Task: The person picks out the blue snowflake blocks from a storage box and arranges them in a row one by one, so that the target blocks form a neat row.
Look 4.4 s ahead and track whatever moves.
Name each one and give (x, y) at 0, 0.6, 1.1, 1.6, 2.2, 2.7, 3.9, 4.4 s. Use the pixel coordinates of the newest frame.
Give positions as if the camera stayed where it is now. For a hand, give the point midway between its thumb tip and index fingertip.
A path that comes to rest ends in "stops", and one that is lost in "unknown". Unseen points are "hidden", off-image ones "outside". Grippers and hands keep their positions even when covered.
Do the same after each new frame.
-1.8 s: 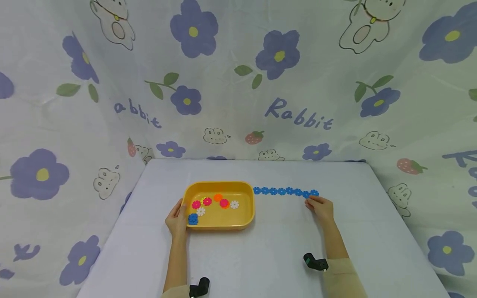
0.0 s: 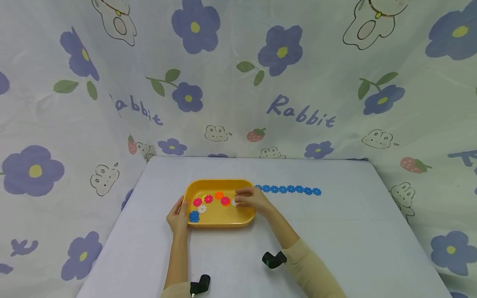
blue snowflake block: (195, 215) (195, 215) (193, 213) (189, 210) (202, 201) (214, 194) stops
blue snowflake block: (195, 219) (195, 219) (195, 219) (195, 219) (195, 219) (195, 219) (196, 207) (194, 211)
right hand: (231, 197) (212, 219) (189, 216) (183, 211) (197, 202) (218, 196) (191, 210) (185, 214)

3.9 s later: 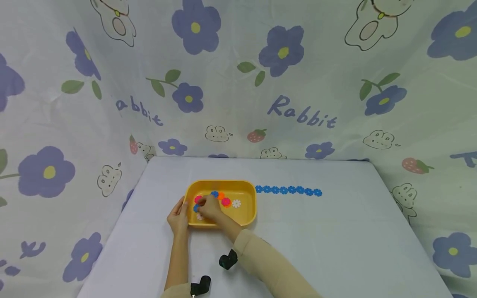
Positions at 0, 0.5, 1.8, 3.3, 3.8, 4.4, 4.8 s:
blue snowflake block: (197, 209) (194, 212) (197, 213) (206, 199) (231, 191) (283, 186) (322, 190)
right hand: (192, 210) (186, 215) (197, 208) (201, 198) (228, 190) (283, 188) (323, 191)

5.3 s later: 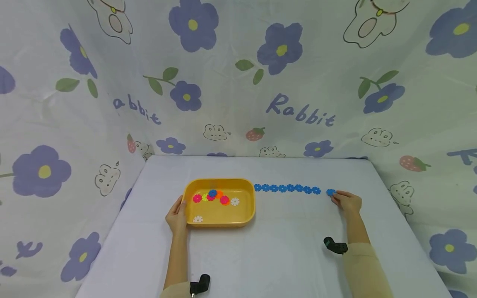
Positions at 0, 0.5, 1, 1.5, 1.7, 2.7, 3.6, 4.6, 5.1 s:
white snowflake block: (198, 219) (198, 219) (198, 219) (198, 219) (198, 219) (198, 219) (198, 219) (202, 208) (205, 200)
right hand: (333, 194) (330, 194) (330, 192) (331, 192) (323, 189) (246, 194) (201, 215) (182, 217) (199, 201)

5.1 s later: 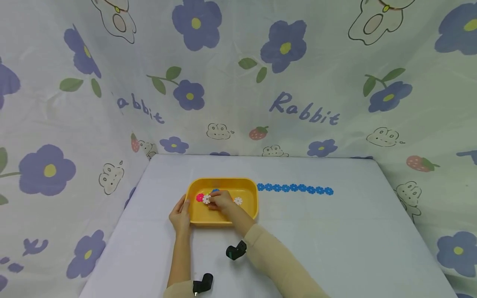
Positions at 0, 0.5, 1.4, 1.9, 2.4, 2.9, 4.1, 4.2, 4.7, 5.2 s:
blue snowflake block: (215, 191) (221, 192) (217, 191) (214, 193) (213, 193) (213, 191) (218, 189) (220, 188) (235, 187) (270, 183)
right hand: (202, 200) (218, 193) (218, 191) (210, 193) (209, 194) (207, 194) (215, 187) (216, 187) (230, 187) (268, 182)

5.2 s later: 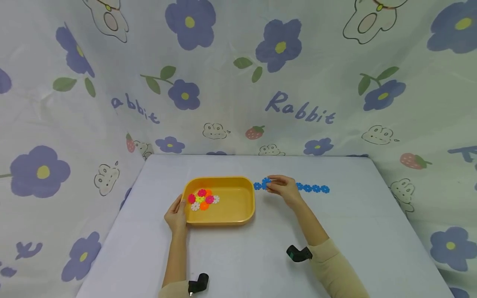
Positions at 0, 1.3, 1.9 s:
blue snowflake block: (266, 182) (338, 190) (333, 188)
right hand: (265, 182) (341, 190) (339, 189)

